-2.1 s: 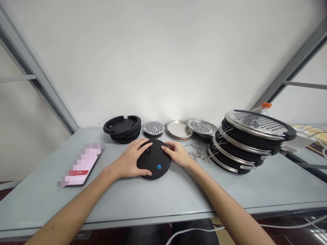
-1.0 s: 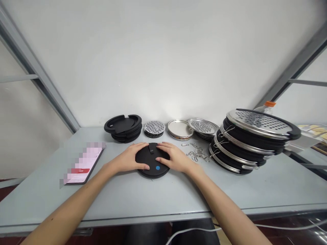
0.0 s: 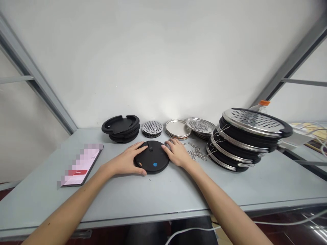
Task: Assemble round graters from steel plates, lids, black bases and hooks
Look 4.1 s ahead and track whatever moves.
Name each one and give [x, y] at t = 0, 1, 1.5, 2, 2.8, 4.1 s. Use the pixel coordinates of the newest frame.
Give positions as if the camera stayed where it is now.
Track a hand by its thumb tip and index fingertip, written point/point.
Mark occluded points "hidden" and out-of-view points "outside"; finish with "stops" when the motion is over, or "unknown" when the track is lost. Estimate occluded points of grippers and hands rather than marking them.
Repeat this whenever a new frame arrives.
small metal wire hook: [183, 143] [170, 143] [170, 144] stops
right hand: [163, 146]/[165, 145] [175, 146]/[169, 143] [175, 145]/[173, 146] [171, 146]/[174, 144] [170, 145]/[171, 144] [179, 144]/[177, 145]

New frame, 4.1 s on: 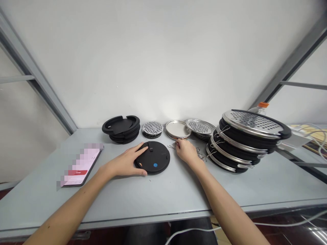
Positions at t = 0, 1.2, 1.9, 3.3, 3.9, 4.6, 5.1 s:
small metal wire hook: [177, 144] [173, 145] [187, 137] [172, 139] [170, 142] [159, 134] [157, 135]
right hand: [179, 145]/[176, 146] [170, 138]/[168, 136] [191, 132]/[187, 131] [171, 137]/[170, 135] [171, 139]/[168, 139] [161, 134]/[160, 131] [158, 137]/[156, 131]

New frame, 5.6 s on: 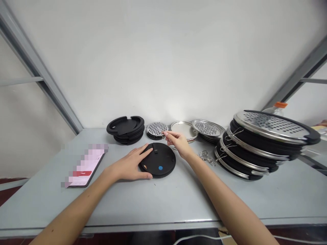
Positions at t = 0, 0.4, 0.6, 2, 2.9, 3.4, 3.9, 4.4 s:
round grater with black base and perforated steel plate: [157, 160] [157, 160] [157, 160] [163, 169] stops
small metal wire hook: [165, 135] [166, 135] [165, 134] [165, 139] [161, 148] stops
right hand: [165, 133]/[162, 134] [167, 130]/[162, 133] [168, 130]/[162, 133] [166, 139]/[163, 137] [164, 148]/[158, 146] stops

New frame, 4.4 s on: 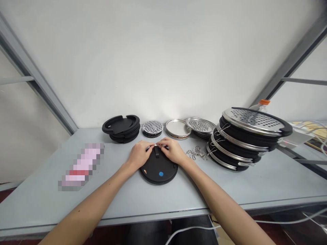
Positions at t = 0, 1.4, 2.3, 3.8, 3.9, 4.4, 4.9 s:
left hand: [152, 146]/[156, 145] [158, 152]/[155, 144] stops

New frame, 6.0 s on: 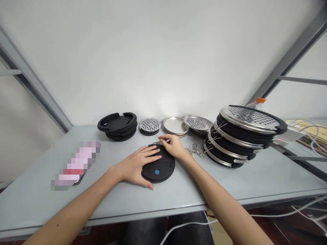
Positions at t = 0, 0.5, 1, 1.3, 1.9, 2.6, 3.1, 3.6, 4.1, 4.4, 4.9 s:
round grater with black base and perforated steel plate: [156, 163] [150, 146] [154, 145] [157, 146] [155, 144] [146, 142] [151, 139] [152, 140] [152, 143] stops
small metal wire hook: [157, 142] hidden hidden hidden [176, 157] hidden hidden hidden hidden hidden hidden
left hand: [152, 189]/[163, 157] [145, 152]/[152, 142] [137, 143]/[140, 128] [147, 161]/[146, 133] [141, 149]/[143, 142] [143, 149]/[147, 142] [144, 150]/[147, 135] [138, 146]/[145, 137] [140, 148]/[148, 139] stops
right hand: [162, 140]/[157, 139] [168, 129]/[157, 134] [163, 132]/[161, 135] [164, 131]/[161, 135] [167, 130]/[162, 139] [154, 156]/[150, 137] [162, 144]/[152, 139] [156, 155]/[152, 135] [153, 160]/[148, 142] stops

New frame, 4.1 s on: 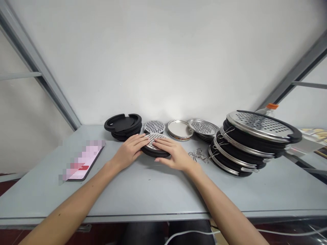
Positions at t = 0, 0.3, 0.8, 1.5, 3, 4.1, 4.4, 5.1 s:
round grater with black base and perforated steel plate: [156, 145] [155, 146] [156, 147] [156, 154] [127, 158] [114, 156] [111, 156] [114, 157]
left hand: [144, 149]/[152, 141] [144, 149]/[151, 141] [145, 150]/[150, 142] [151, 171]/[154, 154] [141, 166]/[143, 147] [143, 155]/[144, 149] [140, 155]/[142, 147] [162, 160]/[163, 152]
right hand: [156, 162]/[152, 143] [155, 161]/[151, 145] [155, 161]/[151, 145] [165, 142]/[163, 147] [161, 148]/[159, 146] [159, 151]/[158, 148] [168, 147]/[162, 143] [173, 147]/[169, 144]

